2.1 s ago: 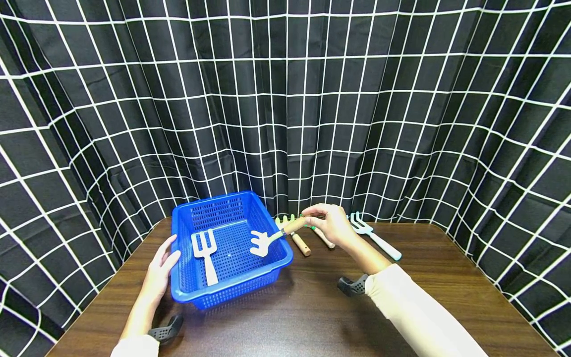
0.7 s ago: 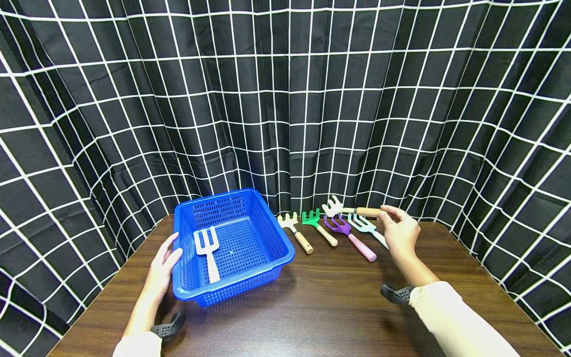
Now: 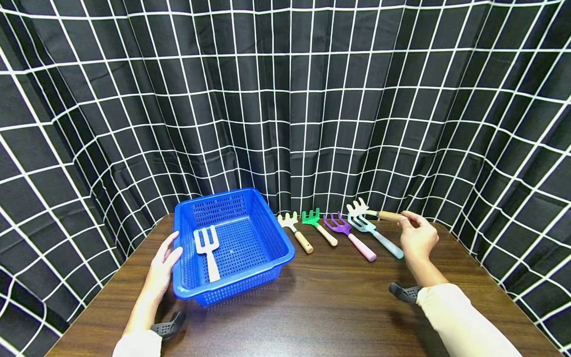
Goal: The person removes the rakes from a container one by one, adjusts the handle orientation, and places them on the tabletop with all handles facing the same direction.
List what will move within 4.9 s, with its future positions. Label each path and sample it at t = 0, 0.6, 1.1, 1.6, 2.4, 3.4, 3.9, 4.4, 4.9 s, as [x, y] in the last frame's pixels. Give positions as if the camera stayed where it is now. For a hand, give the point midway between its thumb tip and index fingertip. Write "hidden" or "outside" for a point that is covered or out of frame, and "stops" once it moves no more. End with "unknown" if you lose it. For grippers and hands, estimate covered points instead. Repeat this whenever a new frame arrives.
pale yellow rake with wooden handle: [377, 213] [401, 218] [404, 228] [407, 232] [404, 235] stops
right hand: [411, 215] [433, 219] [437, 228] [441, 240] [436, 251] [435, 241] [411, 233] [383, 232] [355, 235]

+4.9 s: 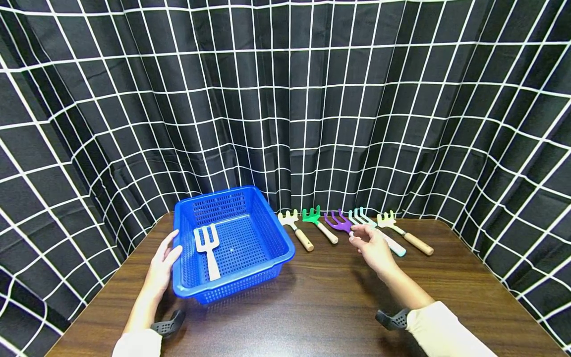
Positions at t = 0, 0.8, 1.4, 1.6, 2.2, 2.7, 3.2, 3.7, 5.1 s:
right hand: [356, 233] [316, 238] [291, 243] [284, 247] [259, 246] [240, 244] [225, 250] [218, 258] [224, 261]

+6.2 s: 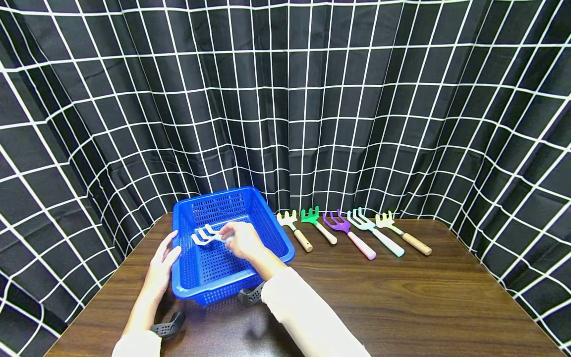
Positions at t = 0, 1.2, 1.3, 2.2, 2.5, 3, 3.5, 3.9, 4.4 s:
pale blue plastic rake: [220, 238] [220, 240] [222, 242] [245, 236] [253, 223] [273, 209] [298, 206] [318, 209] [340, 214]
right hand: [229, 240] [238, 218] [240, 216] [264, 206] [278, 204] [301, 201] [328, 205] [348, 210] [370, 215]

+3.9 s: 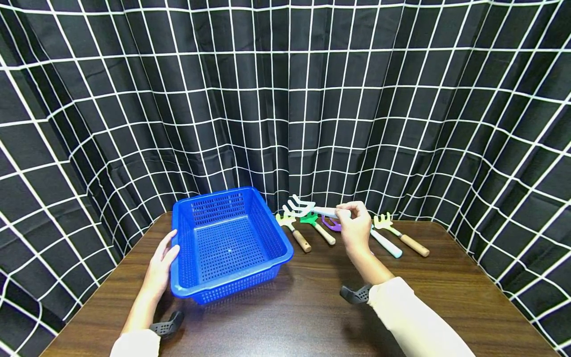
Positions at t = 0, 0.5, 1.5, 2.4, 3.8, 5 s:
pale blue plastic rake: [317, 209] [338, 215] [372, 219] [400, 220] [441, 235] [436, 242]
right hand: [347, 211] [369, 216] [404, 217] [435, 219] [482, 237] [469, 260]

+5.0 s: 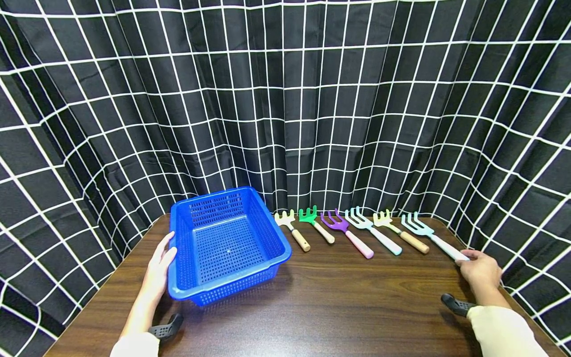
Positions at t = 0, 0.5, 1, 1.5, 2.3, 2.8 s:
right hand: [469, 256] [478, 260] [479, 259] [456, 246] [401, 247] [402, 249]

